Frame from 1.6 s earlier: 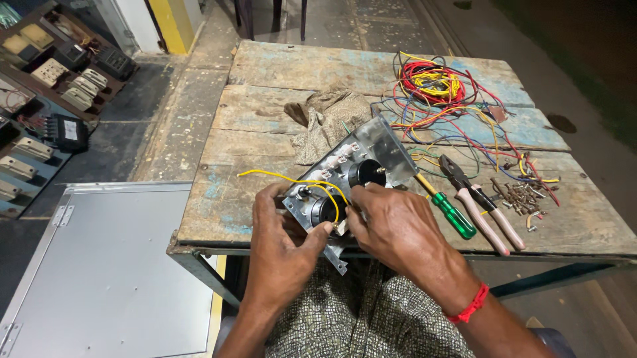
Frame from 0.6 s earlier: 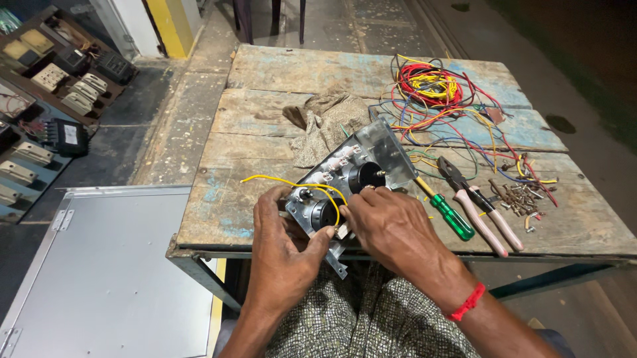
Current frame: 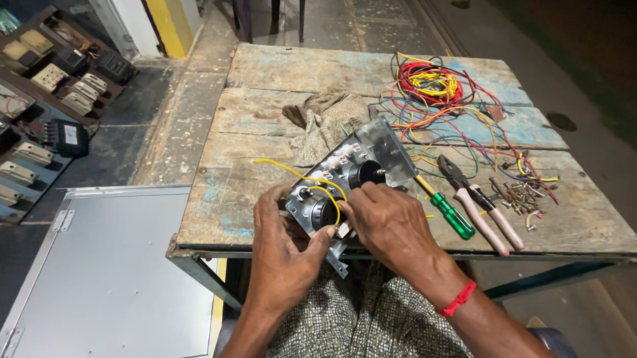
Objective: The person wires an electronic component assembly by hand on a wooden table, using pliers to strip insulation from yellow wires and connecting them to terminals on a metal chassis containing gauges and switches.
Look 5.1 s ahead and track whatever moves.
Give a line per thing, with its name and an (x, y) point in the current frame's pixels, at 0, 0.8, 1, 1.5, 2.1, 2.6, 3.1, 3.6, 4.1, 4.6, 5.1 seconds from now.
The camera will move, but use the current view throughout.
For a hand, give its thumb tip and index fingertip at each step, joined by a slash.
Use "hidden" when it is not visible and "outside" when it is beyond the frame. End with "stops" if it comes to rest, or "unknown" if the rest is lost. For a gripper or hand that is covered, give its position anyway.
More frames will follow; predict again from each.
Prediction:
long yellow wire: (308, 179) (355, 165) (393, 167) (381, 190) (367, 218) (368, 208) (358, 188) (393, 182) (403, 192) (371, 156) (365, 158)
left hand: (331, 229)/(289, 185) (331, 230)/(289, 186) (330, 229)/(288, 185) (333, 230)/(288, 183) (330, 228)/(287, 183) (333, 229)/(290, 183) (332, 230)/(290, 185) (334, 230)/(291, 183) (335, 231)/(292, 182) (335, 228)/(301, 188) (325, 212)/(321, 195)
right hand: (344, 208)/(359, 209) (344, 208)/(359, 210) (346, 209)/(363, 214) (348, 211)/(366, 212) (375, 204)/(373, 192) (378, 214)/(383, 217) (361, 196)/(357, 172) (356, 217)/(358, 205) (355, 208)/(362, 203) (351, 219)/(347, 201) (350, 223)/(345, 205)

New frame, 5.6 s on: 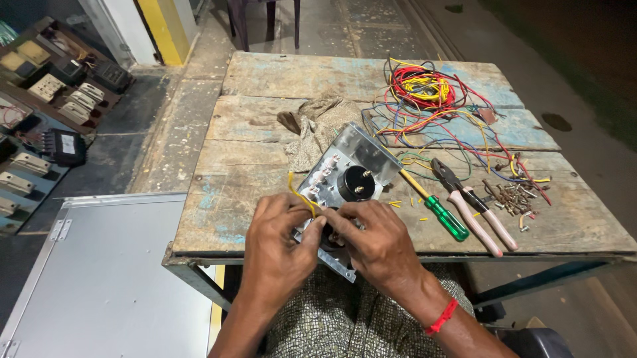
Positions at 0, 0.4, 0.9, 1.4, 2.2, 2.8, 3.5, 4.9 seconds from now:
metal chassis with gauges and switches: (340, 194) (341, 193) (349, 192) (349, 192) (352, 187) (353, 187) (353, 186) (361, 187)
long yellow wire: (304, 198) (317, 205) (324, 203) (326, 204) (331, 203) (329, 198) (332, 193) (370, 204)
pink-handled pliers: (466, 200) (466, 200) (466, 200) (466, 200) (466, 200) (462, 199) (471, 195) (419, 247)
left hand: (320, 224)/(316, 216) (323, 221)/(319, 219) (329, 223)/(325, 216) (334, 229)/(332, 219) (333, 225)/(332, 214) (330, 217)/(328, 207) (332, 214)/(328, 205) (347, 227)/(348, 216)
right hand: (346, 236)/(326, 208) (348, 222)/(348, 210) (361, 228)/(359, 223) (361, 231)/(364, 225) (357, 222)/(365, 219) (468, 239)/(494, 196) (482, 224)/(493, 217) (455, 286)/(447, 237)

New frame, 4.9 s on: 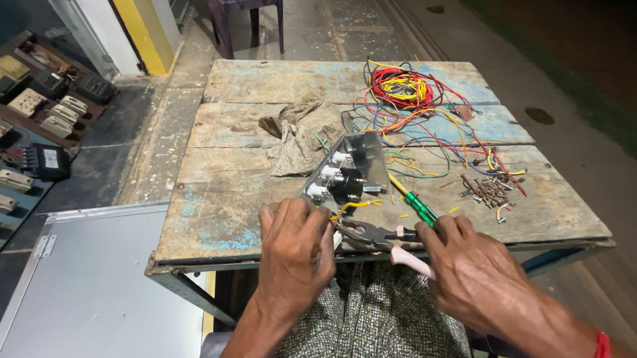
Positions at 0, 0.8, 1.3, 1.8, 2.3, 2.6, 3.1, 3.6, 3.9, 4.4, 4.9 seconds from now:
right hand: (438, 281)/(429, 234) (426, 282)/(421, 233) (443, 267)/(427, 210) (443, 266)/(424, 219) (430, 283)/(410, 244) (435, 279)/(414, 227) (439, 273)/(420, 215) (434, 275)/(428, 244) (425, 265)/(420, 251) (435, 274)/(418, 221) (425, 253)/(420, 206)

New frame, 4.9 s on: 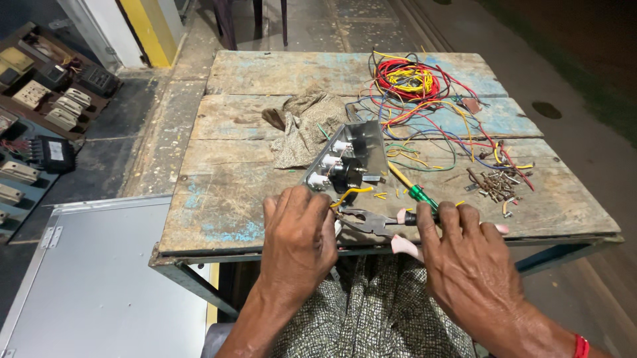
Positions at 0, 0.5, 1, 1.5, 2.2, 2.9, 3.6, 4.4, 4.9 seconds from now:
right hand: (430, 246)/(425, 198) (437, 241)/(425, 199) (431, 254)/(421, 212) (427, 268)/(418, 245) (423, 251)/(419, 205) (434, 251)/(424, 206) (427, 245)/(426, 211) (430, 267)/(424, 226) (430, 238)/(420, 199)

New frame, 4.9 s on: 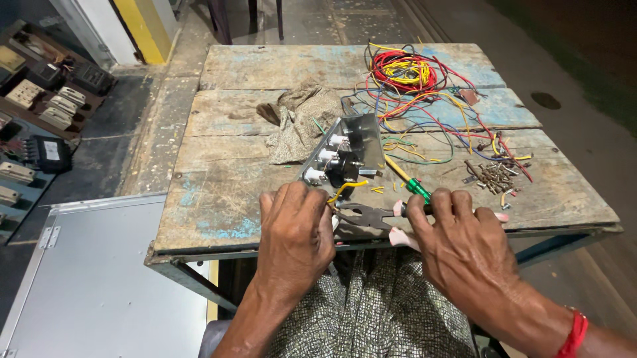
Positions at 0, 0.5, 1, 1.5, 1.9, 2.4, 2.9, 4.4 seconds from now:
right hand: (426, 232)/(416, 193) (425, 257)/(421, 230) (429, 242)/(419, 200) (426, 227)/(415, 192) (415, 259)/(419, 236) (426, 252)/(421, 207) (415, 241)/(410, 197) (416, 263)/(413, 220)

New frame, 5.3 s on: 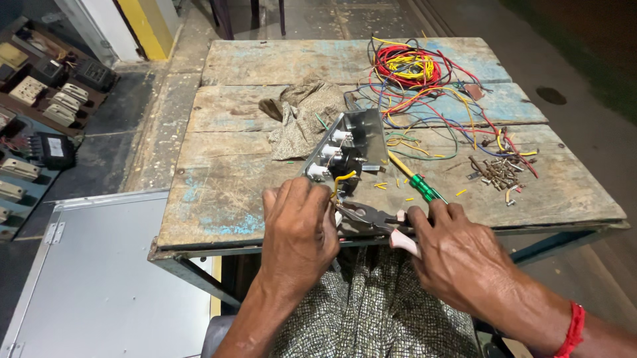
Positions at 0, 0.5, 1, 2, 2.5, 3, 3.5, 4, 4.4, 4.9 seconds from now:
right hand: (418, 258)/(417, 216) (426, 227)/(419, 191) (433, 235)/(423, 204) (427, 244)/(423, 203) (431, 242)/(422, 201) (421, 259)/(418, 221) (421, 230)/(412, 189) (422, 231)/(417, 198) (422, 240)/(416, 207) (421, 261)/(415, 226)

